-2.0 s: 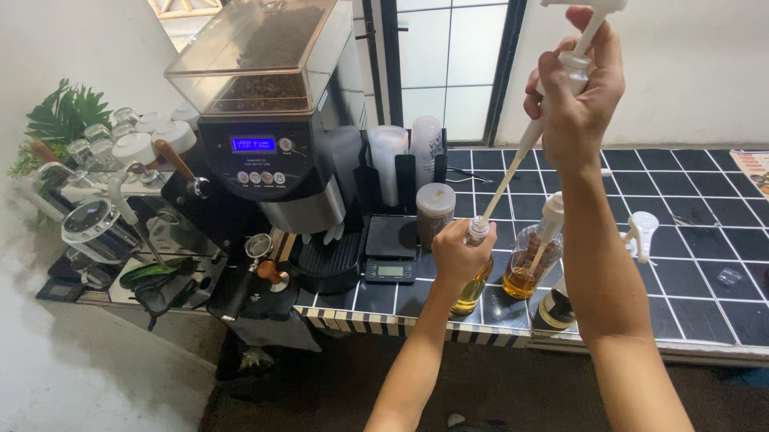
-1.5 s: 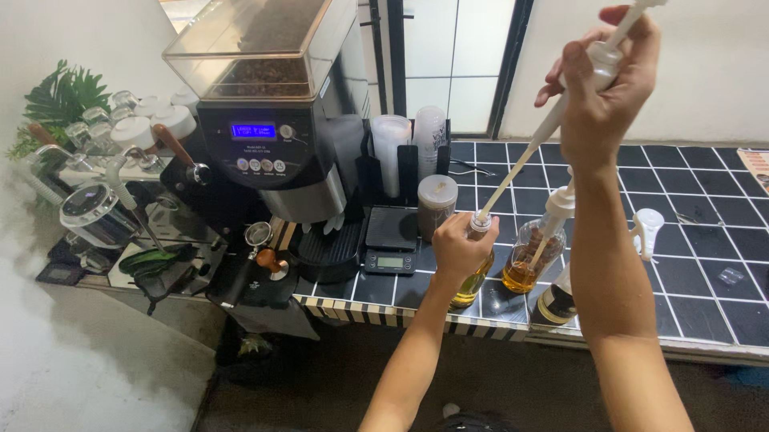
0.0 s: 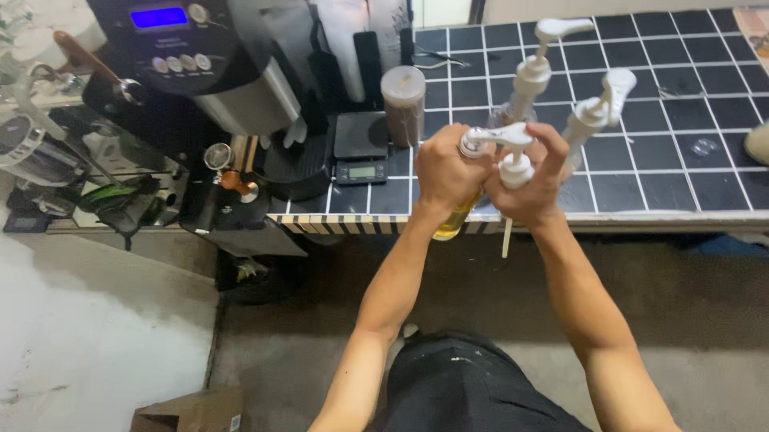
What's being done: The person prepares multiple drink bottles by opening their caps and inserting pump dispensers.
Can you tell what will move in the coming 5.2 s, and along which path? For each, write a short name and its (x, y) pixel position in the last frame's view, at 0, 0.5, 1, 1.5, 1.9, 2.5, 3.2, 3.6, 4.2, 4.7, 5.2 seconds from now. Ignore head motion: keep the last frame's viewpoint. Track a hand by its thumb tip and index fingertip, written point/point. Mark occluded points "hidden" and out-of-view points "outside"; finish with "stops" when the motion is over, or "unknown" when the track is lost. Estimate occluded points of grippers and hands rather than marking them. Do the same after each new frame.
white pump dispenser: (515, 172) (543, 171) (541, 174) (541, 174) (553, 163) (620, 153) (561, 181) (487, 184) (289, 375) outside outside
glass bottle of yellow syrup: (457, 210) (466, 213) (462, 215) (463, 216) (463, 213) (438, 174) (444, 170) (437, 169) stops
small blue-lined bottle cap: hidden hidden hidden hidden hidden hidden hidden (378, 204) (295, 401) outside outside
left hand: (492, 144)/(477, 142) (511, 151)/(496, 148) (508, 153)/(493, 152) (506, 160)/(491, 159) (503, 149)/(488, 159) (453, 106)/(443, 125) (473, 136)/(444, 114) (369, 183)/(380, 175) (286, 404)/(277, 401) outside outside
right hand: (494, 160)/(535, 124) (512, 163)/(556, 136) (508, 160)/(550, 133) (508, 162)/(552, 137) (527, 154)/(570, 116) (588, 138)/(682, 105) (542, 181)/(613, 149) (471, 184)/(525, 137) (294, 386)/(274, 380) outside outside

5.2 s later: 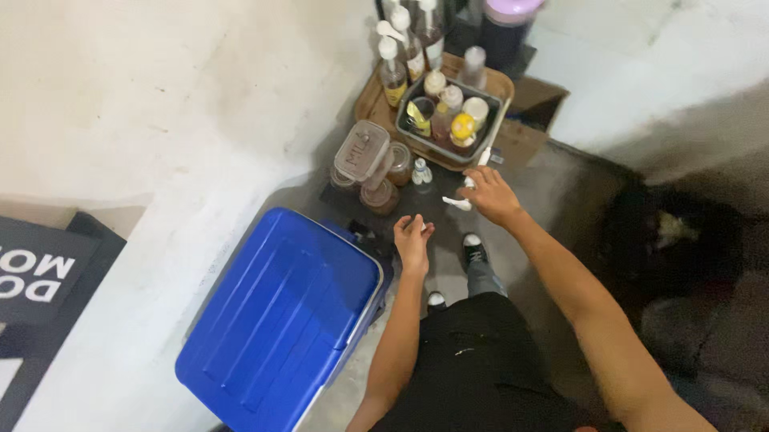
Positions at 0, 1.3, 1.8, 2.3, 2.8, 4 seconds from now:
white pump dispenser: (470, 184) (461, 149) (471, 153) stops
small blue-lined bottle cap: (424, 226) hidden hidden (621, 312) outside hidden
left hand: (419, 214)/(411, 213) (437, 155)/(430, 157) (467, 175)/(462, 169) (597, 289)/(604, 280) outside outside
right hand: (471, 199)/(461, 191) (471, 170)/(453, 158) (484, 187)/(489, 167) (595, 305)/(623, 294) outside outside

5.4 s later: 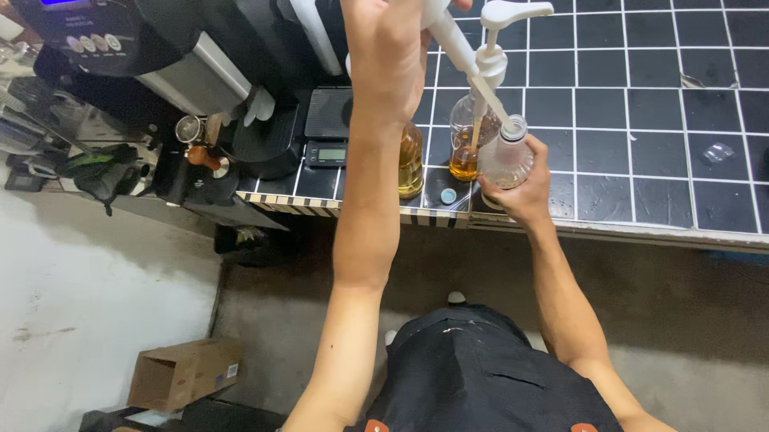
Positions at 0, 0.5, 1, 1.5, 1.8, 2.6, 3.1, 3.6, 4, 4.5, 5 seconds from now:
white pump dispenser: (445, 30) (387, 49) (124, 189) (77, 262) (101, 229) (163, 205) (180, 203) stops
clear bottle with black label: (505, 162) (504, 203) (389, 231) (258, 258) (217, 248) (202, 206) (204, 204) (213, 205) (214, 208) (217, 209) (220, 211)
left hand: outside (364, 23)/outside (155, 178)/(12, 177) (94, 247)/(69, 246) (110, 218)/(98, 216) (172, 204)/(161, 196) (167, 192)/(184, 193) (173, 189)/(181, 187) (177, 190)/(176, 184) stops
right hand: (477, 179)/(518, 135) (477, 219)/(510, 174) (384, 257)/(390, 207) (265, 279)/(255, 238) (227, 267)/(214, 232) (210, 223)/(206, 195) (211, 218)/(214, 193) (216, 218)/(224, 195) (219, 221)/(224, 194) (221, 223)/(227, 194) (222, 224)/(233, 197)

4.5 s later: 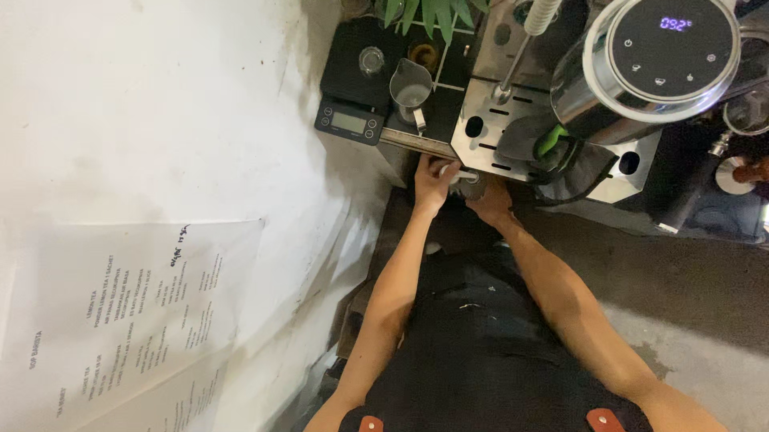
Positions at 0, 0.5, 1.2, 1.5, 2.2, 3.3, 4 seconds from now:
white pump dispenser: (452, 175) (453, 176) (454, 184) (455, 190) (511, 224) outside outside
clear bottle with black label: (472, 185) (473, 187) (472, 192) (476, 199) (561, 246) outside outside
left hand: (459, 161)/(444, 140) (462, 165)/(450, 146) (460, 171)/(455, 162) (462, 182)/(459, 174) (512, 217)/(513, 209) outside outside
right hand: (463, 201)/(480, 163) (464, 202)/(484, 168) (465, 210)/(477, 180) (467, 215)/(482, 184) (545, 262)/(584, 235) outside outside

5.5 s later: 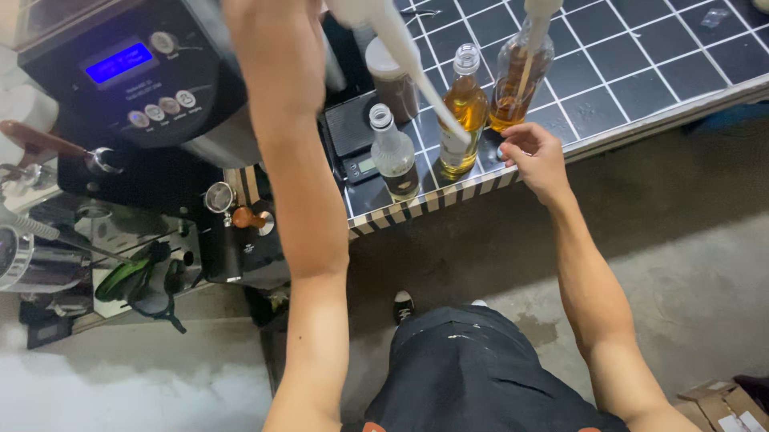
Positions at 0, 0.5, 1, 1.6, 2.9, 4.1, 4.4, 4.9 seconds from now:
white pump dispenser: hidden hidden outside outside (484, 49) (474, 64) stops
glass bottle of yellow syrup: (463, 120) (463, 120) (463, 120) (469, 137) stops
right hand: (503, 147)/(504, 136) (501, 138)/(506, 124) (500, 139)/(505, 118) (470, 121)/(487, 87) (464, 117)/(486, 80) (465, 118)/(488, 83) stops

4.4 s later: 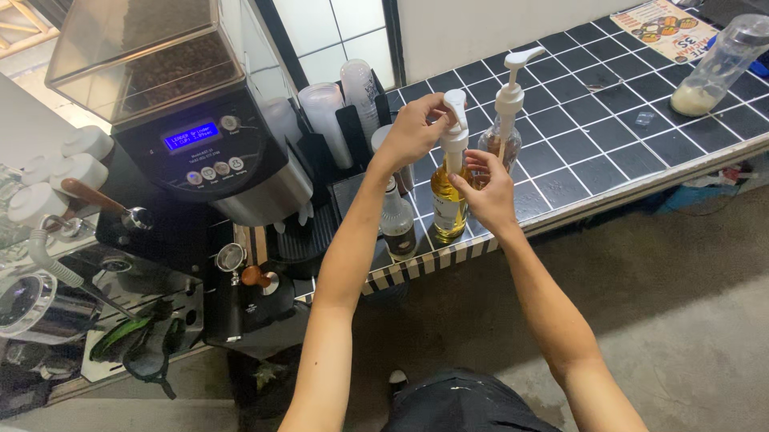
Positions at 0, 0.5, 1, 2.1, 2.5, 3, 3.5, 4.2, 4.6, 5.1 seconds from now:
left hand: (451, 116)/(456, 109) (456, 117)/(457, 109) (453, 121)/(452, 107) (457, 137)/(450, 117) (439, 171)/(430, 151) (456, 228)/(451, 213) (450, 240)/(446, 228) (450, 245)/(447, 234) (454, 250)/(452, 240) (459, 251)/(457, 244)
right hand: (451, 177)/(466, 153) (452, 179)/(470, 154) (442, 200)/(473, 165) (434, 208)/(466, 165) (431, 210)/(460, 169) (430, 213)/(455, 179) (431, 203)/(459, 172) (434, 209)/(462, 171) (434, 185)/(456, 151) (435, 156)/(438, 147)

